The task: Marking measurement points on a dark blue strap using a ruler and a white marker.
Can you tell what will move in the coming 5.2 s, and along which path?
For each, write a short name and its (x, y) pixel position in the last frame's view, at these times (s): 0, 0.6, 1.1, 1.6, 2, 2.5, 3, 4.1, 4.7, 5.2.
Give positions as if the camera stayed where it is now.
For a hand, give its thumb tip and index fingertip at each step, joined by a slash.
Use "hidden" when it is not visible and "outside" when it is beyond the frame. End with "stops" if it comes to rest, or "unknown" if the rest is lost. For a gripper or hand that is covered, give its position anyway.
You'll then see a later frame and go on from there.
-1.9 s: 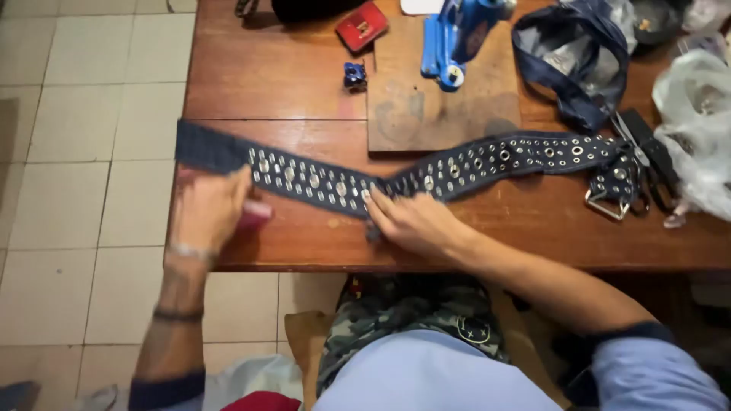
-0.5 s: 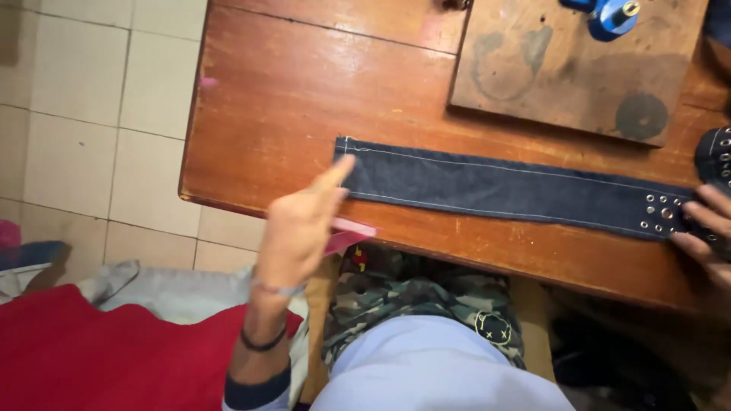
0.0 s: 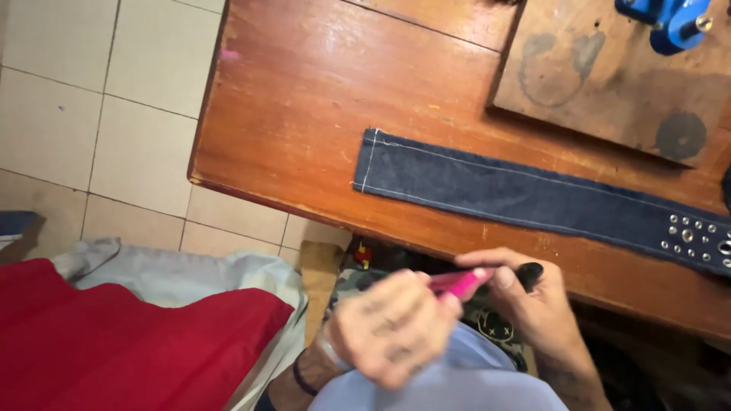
pink triangular ruler: (455, 284) (407, 239) (355, 213) (389, 243) (359, 213) (343, 197) (331, 207) stops
black-capped marker: (528, 275) (494, 245) (497, 251) (448, 262) (430, 257) (479, 253) (510, 227) (433, 53) stops
left hand: (433, 296)/(451, 302) (385, 256)/(366, 225) (334, 201)/(332, 185) (399, 233)/(404, 209) (335, 203)/(321, 181) (361, 189)/(373, 141) (330, 189)/(327, 149) (367, 39)/(382, 20) (324, 10)/(334, 0) outside
right hand: (492, 273)/(470, 259) (446, 249)/(451, 238) (452, 238)/(458, 219) (407, 272)/(407, 251) (388, 269)/(378, 261) (460, 229)/(453, 211) (477, 214)/(494, 170) (485, 7)/outside outside outside

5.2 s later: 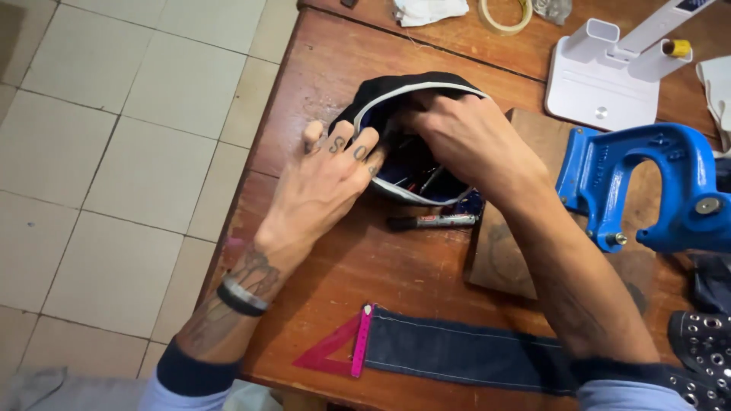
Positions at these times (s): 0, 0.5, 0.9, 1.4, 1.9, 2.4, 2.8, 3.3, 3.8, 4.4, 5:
black pouch with white trim: (411, 139) (411, 134) (411, 146) (406, 146) (402, 150) (415, 161) (422, 169) (419, 165) (424, 140) (418, 134) (434, 153)
left hand: (365, 168)/(377, 153) (349, 154)/(347, 156) (344, 180)/(336, 183) (346, 154)/(337, 158) (334, 166)/(330, 163) (366, 179)/(357, 185) (354, 221)/(384, 191) (403, 162)/(397, 165) (421, 148)/(418, 151) (423, 119)/(418, 124) (435, 124)/(429, 124)
right hand: (427, 127)/(405, 118) (451, 133)/(454, 140) (388, 159)/(373, 149) (409, 163)/(419, 142) (401, 189)/(422, 165) (409, 196)/(464, 190) (468, 200)/(454, 184) (471, 150)/(479, 124) (498, 131)/(505, 113) (473, 129)/(492, 105) (480, 110)/(491, 99)

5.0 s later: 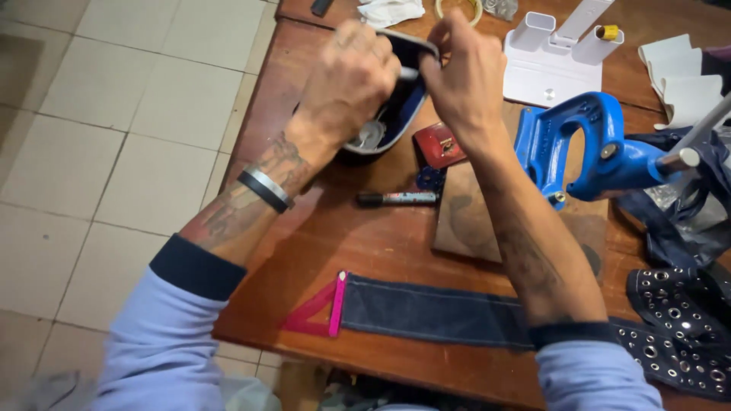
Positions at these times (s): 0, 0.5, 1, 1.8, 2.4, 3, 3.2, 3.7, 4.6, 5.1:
black pouch with white trim: (386, 97) (358, 147) stops
white marker: (407, 74) (425, 290) (529, 323) (423, 350) (442, 285) (394, 300) (394, 301) (393, 297) (390, 280) (386, 279)
small white marker cap: hidden hidden (516, 286) (393, 363) (295, 276) stops
left hand: (383, 68)/(377, 68) (412, 303)/(409, 282) (375, 331)/(372, 305) (393, 367)/(378, 347) (294, 277)/(284, 265) (343, 332)/(349, 311) (343, 333)/(350, 309) (348, 330)/(350, 309) (354, 323)/(346, 307) (354, 324)/(345, 307)
right hand: (428, 51)/(436, 39) (430, 282)/(430, 272) (508, 327)/(506, 310) (415, 360)/(417, 349) (435, 281)/(438, 275) (380, 299)/(387, 287) (380, 301)/(386, 290) (379, 294)/(385, 287) (376, 279)/(383, 273) (374, 276)/(379, 271)

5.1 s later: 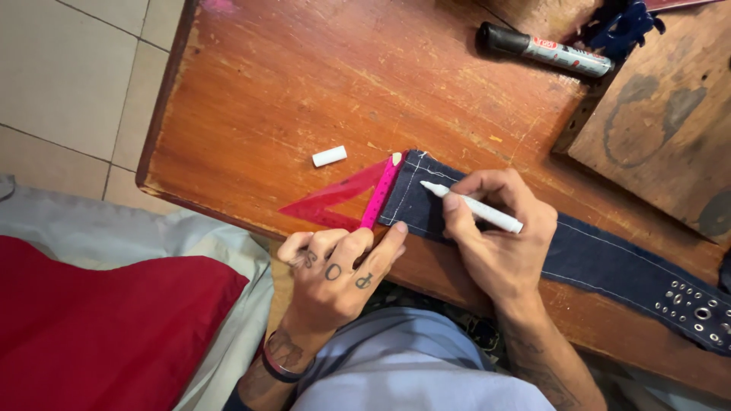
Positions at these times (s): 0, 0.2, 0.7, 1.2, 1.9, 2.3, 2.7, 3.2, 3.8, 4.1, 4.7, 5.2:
pink triangular ruler: (352, 198) (352, 198) (352, 198) (352, 198) (359, 186) (335, 212) (419, 253) (484, 236) (417, 192) (415, 197) (411, 195) (409, 194)
white marker: (472, 207) (469, 200) (473, 225) (455, 230) (573, 218) (510, 228) (535, 270) (574, 211) (488, 204) (487, 209) (484, 200) (484, 195)
left hand: (399, 246)/(401, 227) (396, 248)/(399, 226) (396, 246)/(397, 224) (396, 245)/(396, 224) (380, 245)/(365, 216) (294, 255)/(314, 231) (398, 324)/(420, 299) (416, 327)/(435, 318) (410, 262)/(408, 234) (400, 258)/(406, 226) (396, 255)/(399, 225) (397, 254)/(400, 225)
right hand: (453, 193)/(463, 189) (448, 180)/(462, 181) (452, 208)/(468, 202) (433, 218)/(442, 214) (563, 209)/(560, 198) (465, 242)/(475, 218) (496, 282)/(499, 253) (514, 222)/(527, 196) (454, 197)/(456, 191) (447, 200)/(447, 194) (442, 197)/(445, 189) (439, 197)/(444, 186)

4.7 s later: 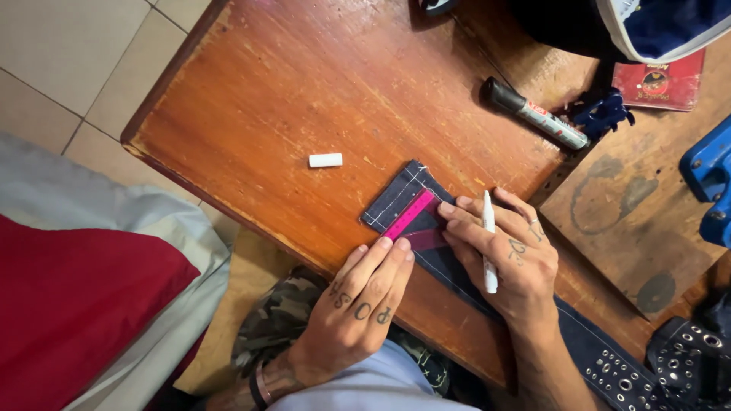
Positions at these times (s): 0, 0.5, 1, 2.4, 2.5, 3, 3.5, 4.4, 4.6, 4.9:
pink triangular ruler: (417, 224) (415, 222) (416, 223) (415, 223) (417, 224) (429, 241) (446, 296) (573, 390) (578, 389) (495, 331)
white marker: (489, 241) (489, 236) (489, 237) (484, 233) (487, 233) (484, 286) (495, 352) outside outside (533, 386)
left hand: (395, 278)/(404, 249) (396, 277)/(405, 249) (396, 275)/(405, 248) (396, 273)/(406, 246) (398, 274)/(408, 247) (403, 292)/(413, 264) (395, 277)/(413, 245) (410, 327)/(437, 306) (405, 324)/(434, 304) (383, 304)/(412, 291)
right hand: (447, 231)/(454, 223) (445, 230)/(453, 220) (446, 230)/(453, 219) (445, 230)/(450, 217) (446, 229)/(453, 217) (468, 290)/(461, 277) (435, 360)/(476, 331) (577, 410)/(591, 401) outside/(592, 405) (508, 360)/(523, 360)

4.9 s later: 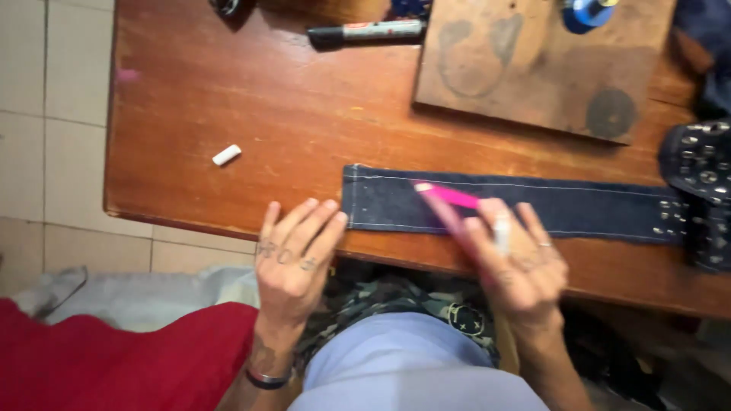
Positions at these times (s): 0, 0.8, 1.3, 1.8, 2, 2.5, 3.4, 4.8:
pink triangular ruler: (451, 209) (379, 209) (378, 203) (376, 206) (377, 207) (378, 206) (377, 205) (376, 201)
white marker: (501, 234) (446, 225) (436, 229) (429, 230) (431, 229) (433, 229) (432, 228) (478, 182)
left hand: (330, 236)/(338, 213) (368, 236)/(369, 210) (371, 233)/(366, 205) (375, 232)/(367, 206) (384, 236)/(369, 205) (387, 233)/(373, 199) (384, 229)/(373, 193) (384, 231)/(374, 193)
right hand: (475, 226)/(469, 216) (410, 242)/(420, 206) (408, 244)/(407, 212) (407, 248)/(398, 216) (407, 249)/(401, 217) (408, 250)/(402, 216) (407, 249)/(403, 216) (442, 192)/(443, 155)

